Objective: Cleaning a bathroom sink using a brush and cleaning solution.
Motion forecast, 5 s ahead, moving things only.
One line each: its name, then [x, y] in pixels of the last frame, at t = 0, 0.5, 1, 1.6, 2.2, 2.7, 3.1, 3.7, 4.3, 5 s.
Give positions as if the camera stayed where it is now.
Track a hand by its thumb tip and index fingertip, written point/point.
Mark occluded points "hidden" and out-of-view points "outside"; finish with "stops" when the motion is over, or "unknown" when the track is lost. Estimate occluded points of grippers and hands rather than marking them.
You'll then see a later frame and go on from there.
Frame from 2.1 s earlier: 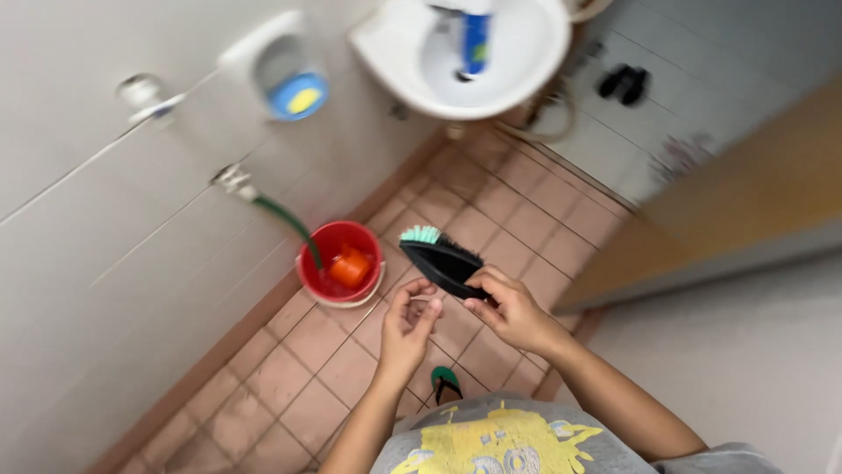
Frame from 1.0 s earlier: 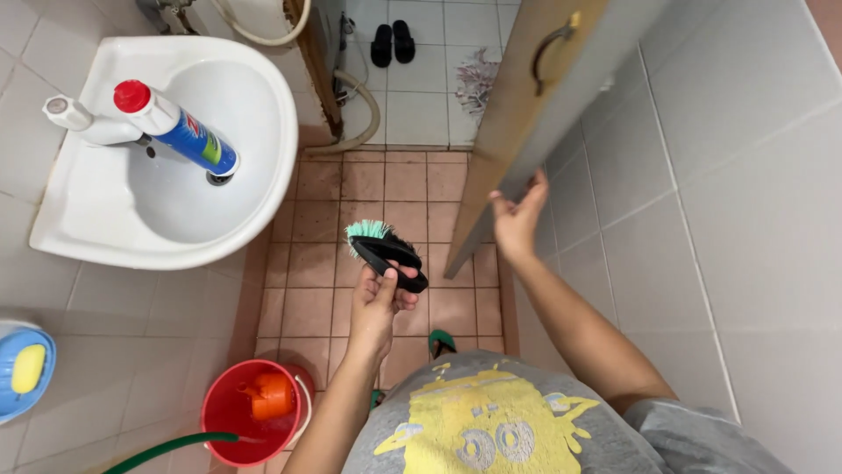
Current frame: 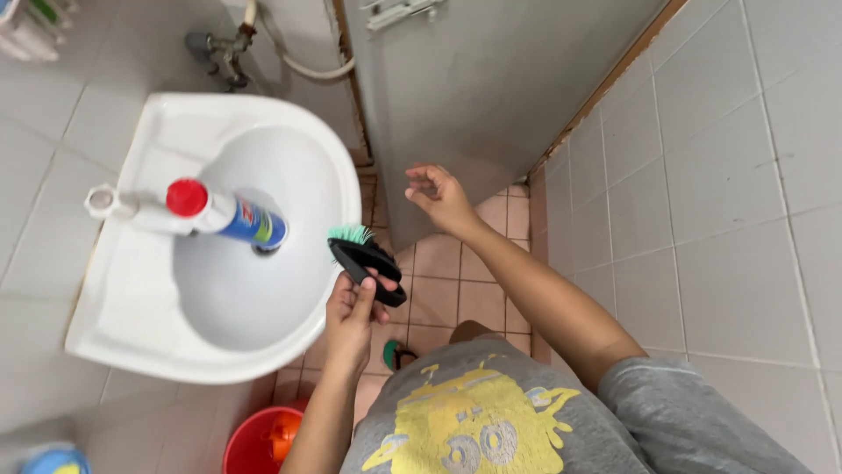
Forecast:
black scrub brush with green bristles: [366, 265] [418, 121] [426, 97] [390, 183] [301, 445] outside outside outside outside outside
blue and white cleaner bottle with red cap: [230, 216] [230, 216] [230, 216] [230, 216] [278, 187] [250, 228] outside outside outside outside
grey and brown bathroom door: [493, 99] [576, 9] outside outside [493, 92] stops
orange plastic water dipper: [283, 437] [283, 437] [283, 437] [283, 437] [283, 437] [283, 437] [283, 437] [283, 437] [322, 448] [326, 423]
left hand: [369, 277]/[375, 273] [423, 133]/[428, 133] [432, 104]/[436, 106] [394, 189]/[398, 185] [311, 459]/[311, 443] outside outside outside outside outside
right hand: [407, 190]/[406, 175] [495, 44]/[507, 17] [502, 16]/outside [482, 17]/outside [262, 242]/[241, 174] [212, 336]/[174, 274] outside outside [293, 449]/[293, 436] [334, 425]/[331, 420]

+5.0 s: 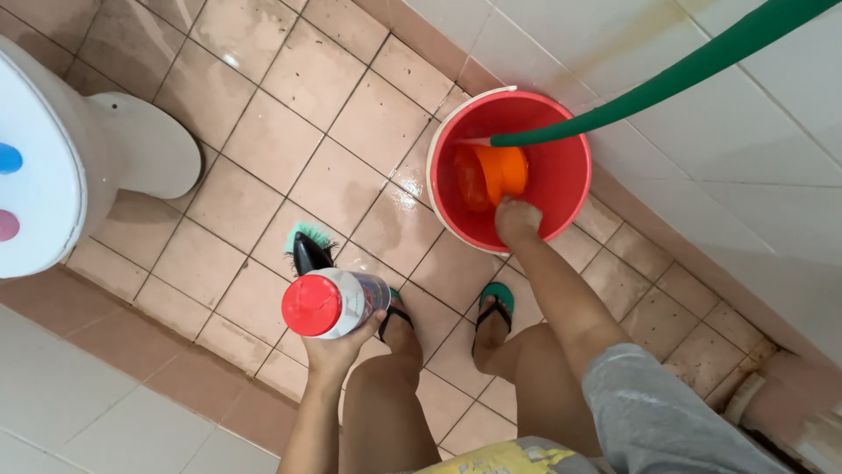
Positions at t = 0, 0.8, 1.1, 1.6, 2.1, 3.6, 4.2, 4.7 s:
black scrub brush with green bristles: [311, 253] [318, 261] [327, 287] [482, 439] outside outside outside outside
blue and white cleaner bottle with red cap: [337, 302] [344, 316] [348, 352] [423, 460] outside outside outside outside
orange plastic water dipper: [495, 176] [468, 174] [480, 197] [560, 285] outside outside outside outside
left hand: [382, 313]/[343, 281] [392, 335]/[356, 296] [397, 380]/[361, 328] outside/[444, 411] outside outside outside outside
right hand: [506, 215]/[508, 204] [510, 233]/[514, 226] [534, 303]/[536, 283] outside outside outside outside outside

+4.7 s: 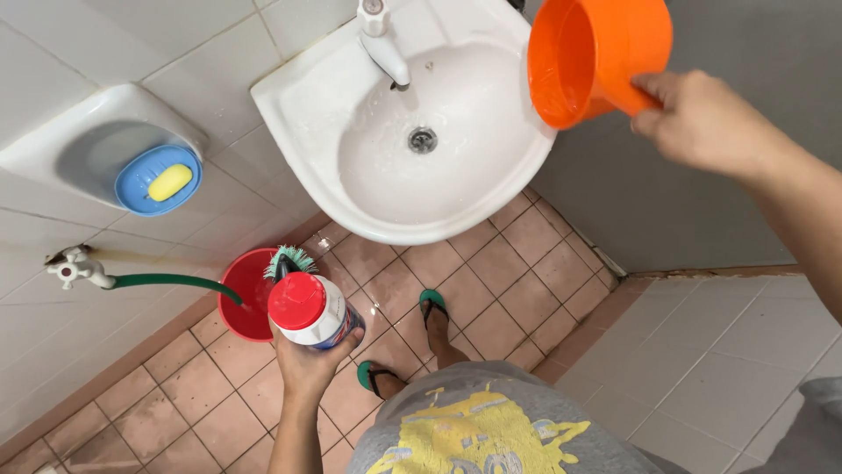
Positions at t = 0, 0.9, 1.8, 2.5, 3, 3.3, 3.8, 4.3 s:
black scrub brush with green bristles: [287, 263] [189, 383] outside [306, 247] [454, 110] [435, 117] [463, 109] [463, 109]
blue and white cleaner bottle with red cap: [314, 311] [229, 420] outside [357, 321] [378, 206] [376, 209] [401, 179] [348, 149]
orange plastic water dipper: [599, 55] [336, 191] [291, 275] stops
left hand: [359, 330]/[300, 295] [281, 420]/[217, 405] outside [368, 367]/[337, 296] [416, 237]/[357, 199] [409, 237]/[350, 208] [411, 228]/[372, 184] [371, 199]/[320, 166]
right hand: [641, 121]/[645, 80] [412, 250]/[382, 230] [278, 329]/[287, 325] [345, 274]/[335, 274] [462, 108]/[463, 101] [447, 113]/[444, 106] [415, 136]/[415, 134] [359, 138]/[347, 99]

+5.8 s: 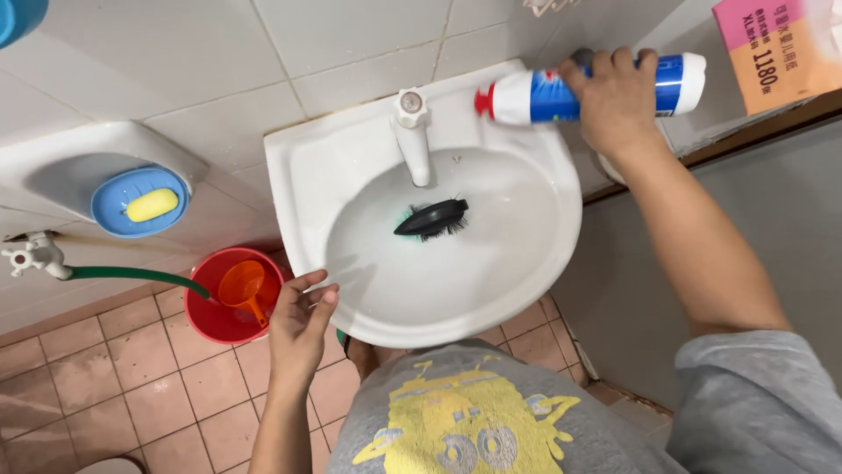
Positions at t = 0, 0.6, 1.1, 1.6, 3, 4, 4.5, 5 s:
blue and white cleaner bottle with red cap: [589, 92] [578, 113] [484, 101] [363, 109] [651, 194] [433, 199] [476, 244] [596, 233]
left hand: [332, 292]/[321, 274] [352, 279]/[343, 263] [298, 302]/[292, 288] [244, 328]/[237, 312] [311, 304]/[307, 286] [268, 326]/[262, 308] [373, 283]/[374, 250] [471, 274]/[479, 265]
right hand: [582, 104]/[574, 58] [571, 138]/[563, 75] [491, 108]/[456, 69] [366, 117]/[324, 101] [637, 199]/[614, 177] [426, 195]/[386, 188] [501, 271]/[452, 215] [593, 262]/[546, 221]

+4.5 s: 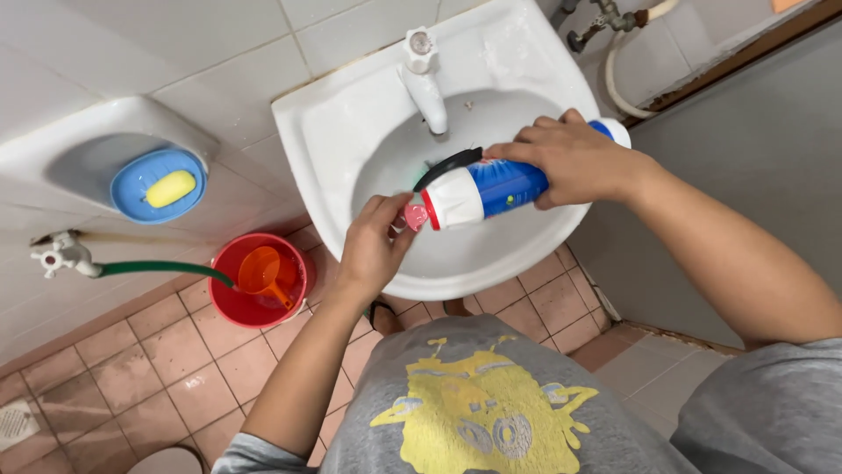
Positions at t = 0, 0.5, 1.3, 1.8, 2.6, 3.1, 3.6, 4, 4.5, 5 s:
blue and white cleaner bottle with red cap: [513, 179] [638, 154] [575, 138] [460, 87] [363, 195] outside outside outside outside outside
left hand: [413, 229]/[411, 195] [510, 211]/[518, 201] [460, 223]/[475, 213] [328, 166]/[334, 136] [324, 275]/[281, 237] outside outside outside outside outside
right hand: [541, 205]/[487, 151] [636, 185]/[583, 149] [579, 148]/[530, 141] [477, 130]/[422, 74] [383, 250]/[360, 175] outside/[197, 453] outside outside outside outside

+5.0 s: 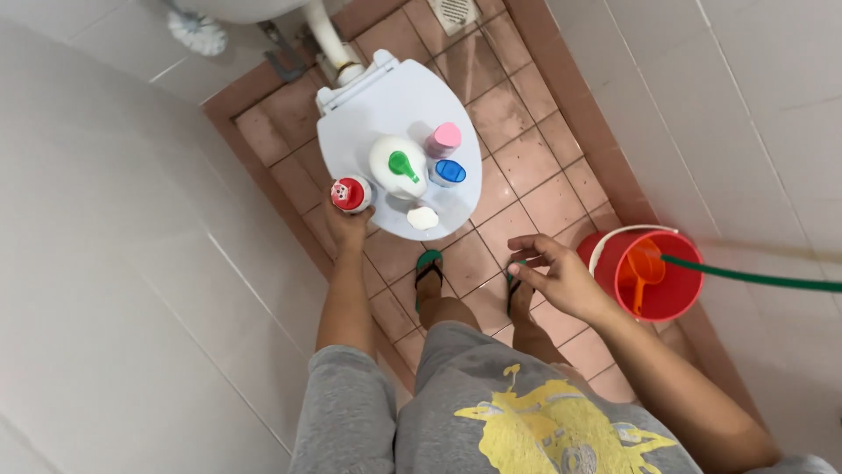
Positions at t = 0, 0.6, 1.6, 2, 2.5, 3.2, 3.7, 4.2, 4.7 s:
left hand: [375, 207]/[336, 184] [377, 233]/[354, 226] outside outside outside outside outside outside outside
right hand: [513, 270]/[511, 245] [530, 270]/[534, 245] outside outside outside outside outside outside outside

